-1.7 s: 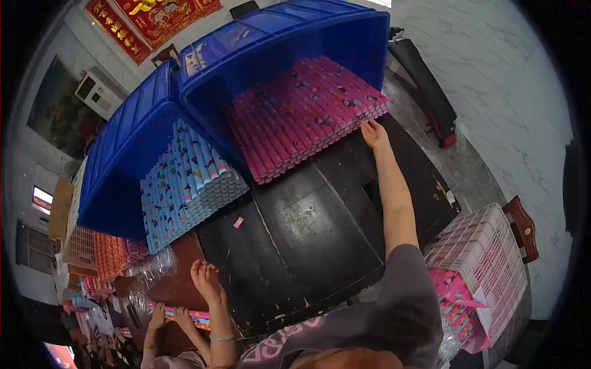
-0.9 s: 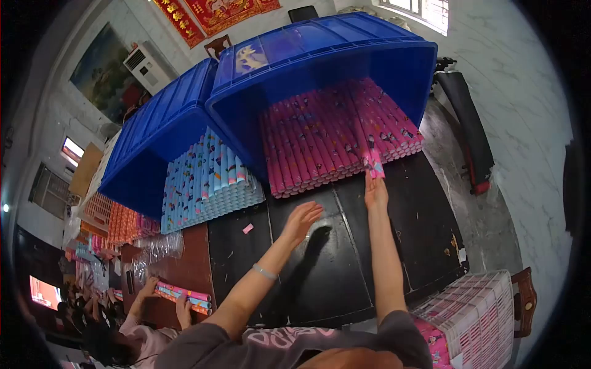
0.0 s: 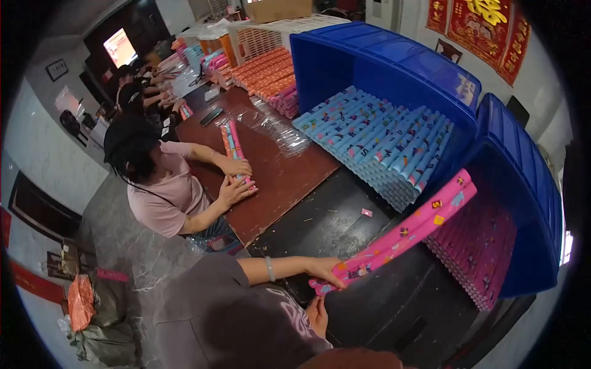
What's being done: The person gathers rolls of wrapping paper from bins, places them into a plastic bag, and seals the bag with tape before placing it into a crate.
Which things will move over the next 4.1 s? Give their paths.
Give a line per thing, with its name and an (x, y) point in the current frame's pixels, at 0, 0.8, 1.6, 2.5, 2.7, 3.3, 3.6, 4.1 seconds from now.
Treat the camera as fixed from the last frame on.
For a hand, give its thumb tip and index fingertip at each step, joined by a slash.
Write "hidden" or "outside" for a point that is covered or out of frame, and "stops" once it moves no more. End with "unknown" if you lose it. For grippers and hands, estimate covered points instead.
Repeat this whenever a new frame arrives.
pair of pink wrapping paper rolls: (402, 235) (255, 97) (278, 86) (291, 86) (293, 85) (296, 80) (298, 81) hidden
left hand: (342, 289)/(343, 286) (252, 116)/(256, 118) (271, 100)/(274, 104) (270, 95)/(268, 107) (277, 82)/(279, 86) (288, 81)/(294, 83) (285, 80)/(287, 80) (285, 131)/(282, 120)
right hand: (323, 303)/(323, 295) (301, 225)/(294, 216) (251, 110)/(246, 104) (269, 100)/(270, 96) (272, 101)/(276, 96) (267, 101)/(273, 91) (292, 160)/(299, 156) (458, 317)/(458, 316)

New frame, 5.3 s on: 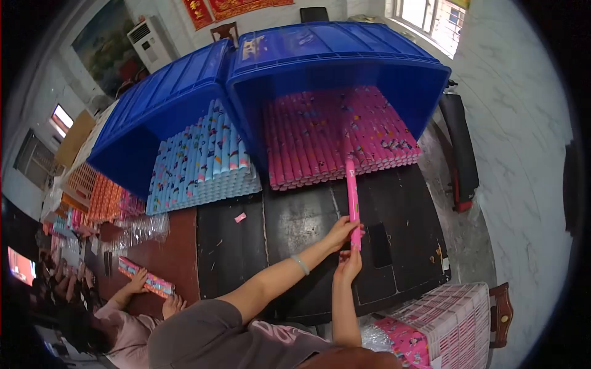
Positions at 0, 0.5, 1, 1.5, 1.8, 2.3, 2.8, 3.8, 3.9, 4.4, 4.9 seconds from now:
single pink wrapping paper roll: (353, 196) (216, 224) (117, 227) (120, 194) (119, 194) (119, 189) (117, 194) hidden hidden hidden hidden
three-roll wrapping paper bundle in clear bag: (148, 280) (148, 280) (148, 280) (148, 280) (148, 280) (148, 280) (148, 280) (155, 277) (156, 278) (239, 303) (267, 308)
left hand: (357, 219)/(358, 219) (242, 290)/(240, 284) (129, 238)/(131, 240) (123, 203)/(130, 209) (125, 215)/(132, 220) (125, 209)/(122, 209) (124, 206)/(117, 202) (150, 282)/(141, 275) (153, 283)/(145, 274) (231, 294)/(229, 281) (256, 303)/(252, 286)
right hand: (358, 246)/(350, 248) (268, 309)/(259, 308) (215, 293)/(209, 294) (194, 290)/(191, 290) (188, 286)/(184, 287) (194, 287)/(191, 286) (197, 292)/(193, 291) (187, 284)/(190, 282) (188, 284)/(191, 284) (312, 308)/(309, 310) (363, 311)/(363, 312)

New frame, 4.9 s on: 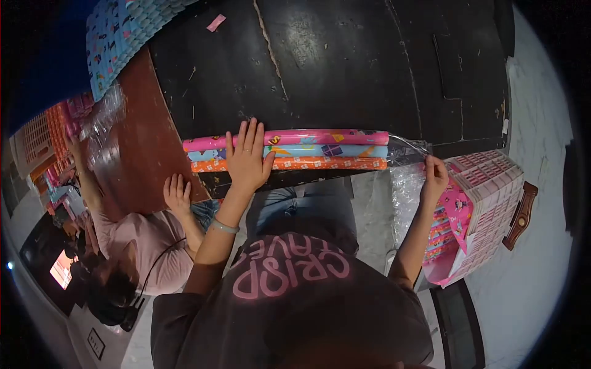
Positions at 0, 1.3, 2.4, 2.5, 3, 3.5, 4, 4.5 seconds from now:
left hand: (273, 151)/(261, 124) (274, 162)/(254, 136) (273, 159)/(263, 137) (274, 160)/(263, 138) (272, 161)/(264, 139) (275, 161)/(266, 139) (273, 162)/(269, 141) (284, 171)/(283, 149)
right hand: (427, 158)/(426, 159) (395, 174)/(385, 161) (396, 197)/(396, 172) (389, 196)/(387, 176) (390, 190)/(378, 177) (380, 201)/(388, 179) (369, 195)/(383, 179) (426, 205)/(426, 199)

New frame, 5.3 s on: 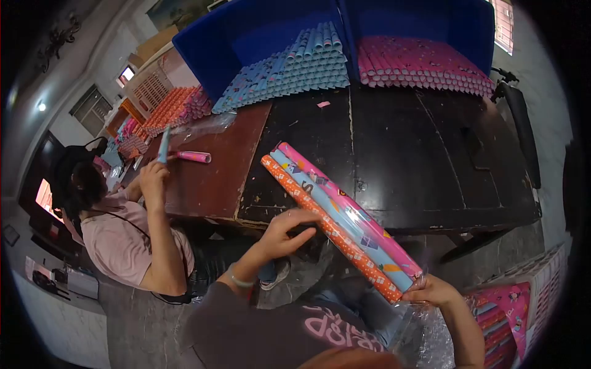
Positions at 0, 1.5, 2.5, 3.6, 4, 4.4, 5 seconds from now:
small pink candy packet: (323, 104) (323, 104) (323, 104) (322, 107) (303, 202) (338, 194) (336, 198)
left hand: (312, 234)/(317, 213) outside (387, 301)/(394, 305) (271, 203)/(259, 187) (294, 199)/(291, 189) (331, 198)/(331, 192) (332, 199)/(330, 195)

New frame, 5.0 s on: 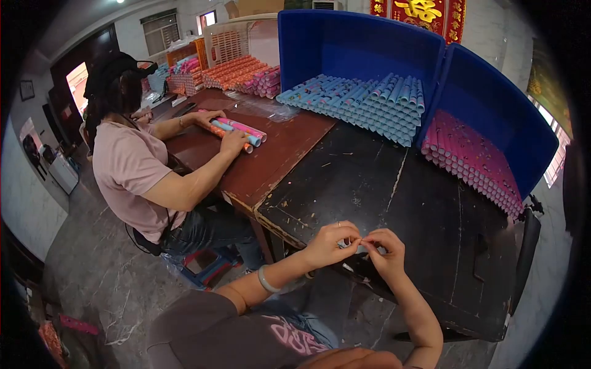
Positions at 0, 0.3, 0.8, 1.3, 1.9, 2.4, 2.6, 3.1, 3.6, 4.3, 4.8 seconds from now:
small pink candy packet: (361, 243) (367, 241) (379, 241) (389, 328) outside (319, 360) (294, 358) (306, 354) (376, 275) hidden hidden
torn pink wrapper scrap: hidden hidden (370, 222) (357, 329) (345, 310) (333, 293) (356, 239) (351, 251) (351, 251) hidden hidden
left hand: (358, 243)/(358, 238) (363, 239)/(365, 239) (364, 210)/(367, 213) (349, 325)/(360, 320) (335, 367)/(339, 361) (328, 289)/(329, 285) (354, 237)/(357, 231) (327, 218)/(328, 189) (287, 192)/(281, 171) (269, 184)/(270, 164) (280, 185)/(280, 164)
right hand: (363, 244)/(366, 240) (371, 243)/(371, 241) (384, 246)/(385, 249) (389, 350)/(399, 345) outside (357, 367)/(354, 358) (306, 358)/(314, 353) (318, 356)/(328, 346) (382, 281)/(381, 283) (369, 312)/(373, 306) (370, 282)/(371, 275)

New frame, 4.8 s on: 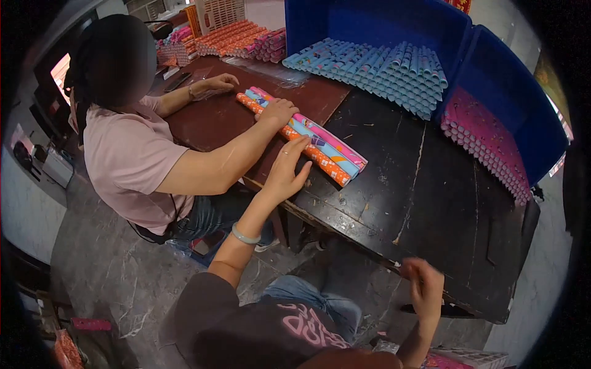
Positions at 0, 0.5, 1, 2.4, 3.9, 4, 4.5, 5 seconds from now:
bundle of orange, blue and pink rolls: (303, 135) (296, 126) (310, 136) (327, 160) (322, 161) (325, 162) (374, 206) (383, 212)
left hand: (306, 163)/(306, 139) (294, 167)/(294, 139) (296, 158)/(297, 128) (281, 153)/(282, 131) (285, 159)/(285, 133) (293, 167)/(292, 135) (316, 194)/(342, 150) (367, 220)/(386, 196)
right hand: (406, 271)/(407, 263) (285, 131)/(299, 115) (298, 142)/(313, 127) (320, 171)/(335, 155) (319, 174)/(335, 156) (324, 175)/(339, 157) (376, 221)/(391, 195) (387, 230)/(401, 205)

